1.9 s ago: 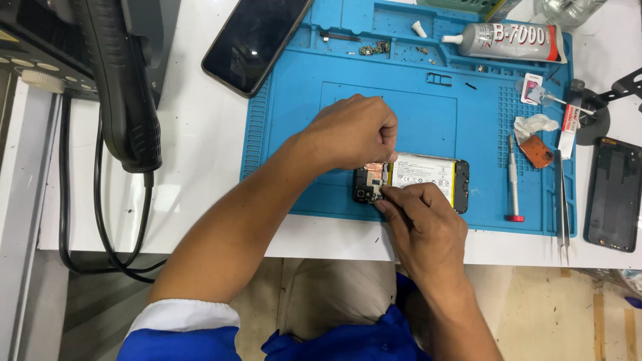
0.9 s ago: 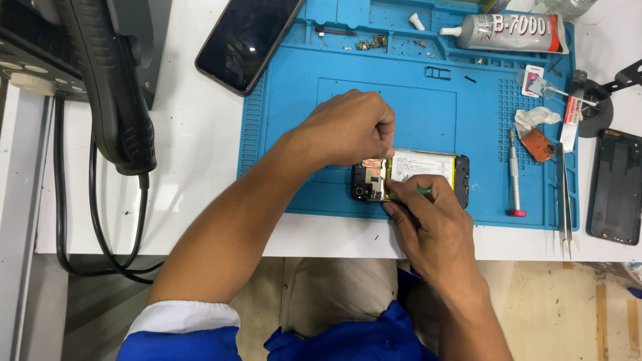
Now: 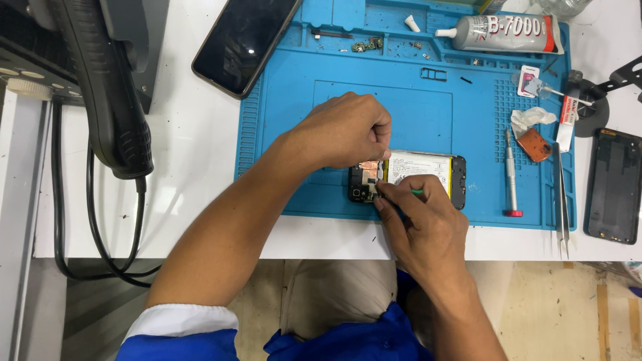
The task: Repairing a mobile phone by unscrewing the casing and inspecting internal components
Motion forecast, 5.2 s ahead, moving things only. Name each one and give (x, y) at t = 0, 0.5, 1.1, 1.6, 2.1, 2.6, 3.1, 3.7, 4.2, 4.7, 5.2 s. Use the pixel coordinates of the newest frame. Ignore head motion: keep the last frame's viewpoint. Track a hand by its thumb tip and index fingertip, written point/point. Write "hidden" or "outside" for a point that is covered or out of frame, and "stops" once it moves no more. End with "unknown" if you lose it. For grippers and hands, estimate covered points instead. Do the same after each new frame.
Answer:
green plastic pry pick: (417, 192) (414, 194) hidden hidden hidden hidden hidden hidden (419, 194) (426, 164) (426, 164)
left hand: (376, 153)/(377, 157) (378, 169)/(382, 155) (381, 167)/(382, 160) (379, 165)/(377, 165) (389, 163)/(374, 159) (388, 165)/(373, 161) (379, 141)/(366, 150) (376, 146)/(362, 152) (376, 143)/(365, 153) (372, 217)/(376, 153) (377, 203)/(383, 149)
right hand: (382, 197)/(380, 184) (383, 195)/(379, 184) (382, 194)/(379, 187) (384, 194)/(380, 187) (385, 196)/(380, 186) (383, 194)/(380, 187) (383, 196)/(376, 187) (391, 199)/(378, 186) (404, 208)/(383, 182) (497, 191)/(513, 176) (528, 195)/(525, 188)

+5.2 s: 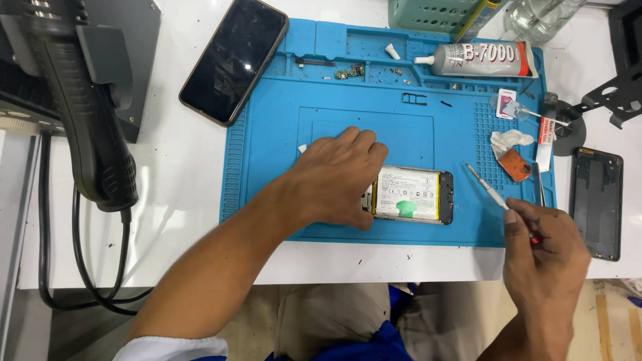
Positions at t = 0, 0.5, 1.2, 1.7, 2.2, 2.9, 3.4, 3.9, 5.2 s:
opened phone with exposed battery: (397, 194) (402, 172) (405, 171) (405, 171) (405, 171) (405, 171) (405, 171) (405, 171) (397, 172)
silver screwdriver with red cap: (500, 203) (540, 221) (544, 205) (519, 115) (464, 111) (510, 110) (496, 109) (496, 113) (426, 138)
left hand: (366, 223)/(370, 170) (375, 201)/(379, 146) (359, 114)/(355, 123) (371, 112)/(359, 114) (385, 114)/(382, 126) (391, 120)/(399, 129) (399, 119)/(407, 131) (400, 121)/(409, 133) (377, 156)/(376, 141)
right hand: (513, 214)/(511, 207) (552, 217)/(601, 201) (517, 196)/(594, 179) (489, 107)/(509, 183) (483, 96)/(472, 98) (490, 102)/(571, 76) (476, 105)/(555, 74) (473, 107)/(552, 80) (408, 145)/(444, 96)

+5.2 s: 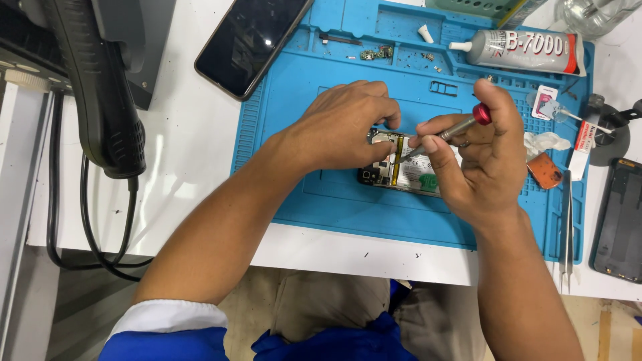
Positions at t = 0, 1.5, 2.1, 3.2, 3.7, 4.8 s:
silver screwdriver with red cap: (449, 133) (433, 135) (434, 136) (434, 137) (432, 136) (439, 130)
right hand: (427, 140)/(476, 89) (425, 144)/(444, 99) (419, 146)/(440, 105) (423, 146)/(445, 107) (426, 147)/(446, 98) (425, 141)/(460, 86)

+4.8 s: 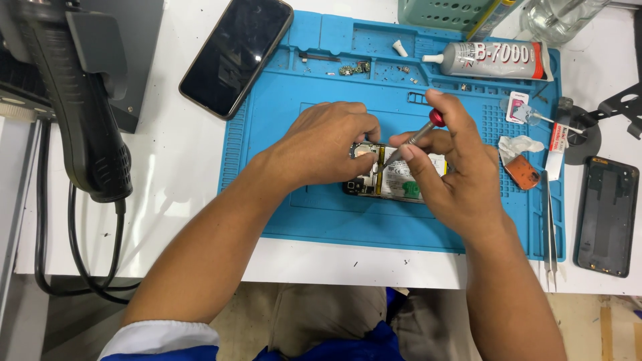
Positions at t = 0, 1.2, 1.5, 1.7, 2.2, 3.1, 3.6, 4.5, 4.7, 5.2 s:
silver screwdriver with red cap: (415, 138) (417, 144) (416, 146) (416, 146) (414, 149) (421, 147) (415, 152) (420, 146) (448, 133) (512, 129)
right hand: (404, 150)/(432, 97) (402, 152)/(434, 105) (402, 154)/(432, 107) (401, 155)/(431, 110) (395, 158)/(423, 119) (400, 157)/(435, 115) (395, 162)/(420, 125) (391, 161)/(430, 122) (417, 138)/(476, 86) (499, 140)/(518, 95)

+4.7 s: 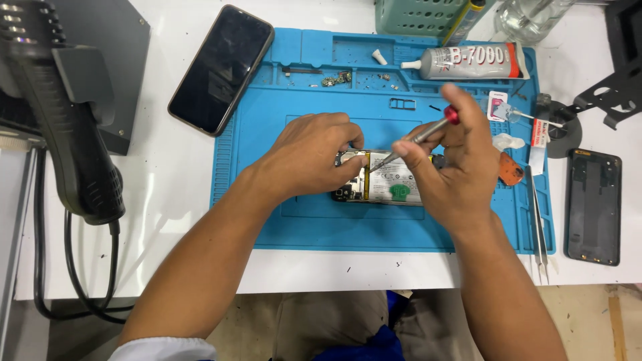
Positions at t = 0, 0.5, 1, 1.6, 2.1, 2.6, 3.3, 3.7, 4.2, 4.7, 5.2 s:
silver screwdriver with red cap: (418, 137) (485, 129) (485, 164) (486, 171) stops
small white glue cap: hidden hidden hidden hidden (296, 174) (296, 174) (296, 174) (302, 166) (327, 127) (350, 127) (368, 73)
yellow and black glue tube: (462, 24) (462, 24) (462, 24) (462, 24) (462, 24) (462, 24) (462, 24) (462, 24) (468, 9) (486, 3) (415, 105)
left hand: (364, 162)/(359, 153) (362, 165)/(357, 151) (349, 126)/(350, 130) (327, 97)/(341, 96) (305, 74)/(321, 73) (313, 80)/(320, 86) (287, 162)/(312, 149) (291, 162)/(302, 156) (328, 130)/(338, 117) (352, 133)/(349, 127) (366, 74)/(364, 75)
right hand: (398, 143)/(447, 91) (478, 140)/(493, 95) (473, 164)/(495, 125) (391, 211)/(403, 145) (393, 210)/(402, 139) (389, 207)/(399, 154) (391, 207)/(402, 155) (392, 207)/(399, 155) (433, 50)/(454, 15) (459, 30)/outside (413, 119)/(430, 115)

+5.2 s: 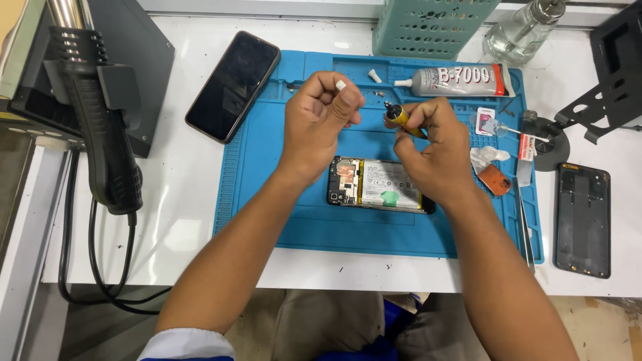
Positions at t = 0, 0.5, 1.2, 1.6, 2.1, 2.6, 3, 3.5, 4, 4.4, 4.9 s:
small white glue cap: (341, 86) (341, 107) (341, 113) (342, 113) (343, 114) (345, 113) (348, 117) (349, 119) (364, 125) (353, 116) (348, 113)
yellow and black glue tube: (403, 118) (395, 138) (391, 141) (391, 141) (390, 141) (387, 140) (389, 137) (393, 133) (391, 133) (389, 139) (385, 134)
left hand: (352, 89)/(352, 90) (357, 112)/(361, 107) (362, 117)/(366, 112) (364, 117)/(366, 113) (364, 118)/(366, 112) (363, 117)/(362, 112) (365, 121)/(361, 113) (367, 121)/(362, 111) (375, 127)/(378, 115) (367, 118)/(375, 109) (362, 114)/(368, 101)
right hand: (401, 131)/(414, 127) (393, 149)/(384, 129) (386, 147)/(373, 134) (384, 145)/(372, 135) (384, 146)/(372, 134) (385, 145)/(372, 132) (389, 141)/(375, 126) (394, 136)/(379, 117) (390, 136)/(376, 114) (375, 138)/(386, 122) (372, 136)/(377, 116)

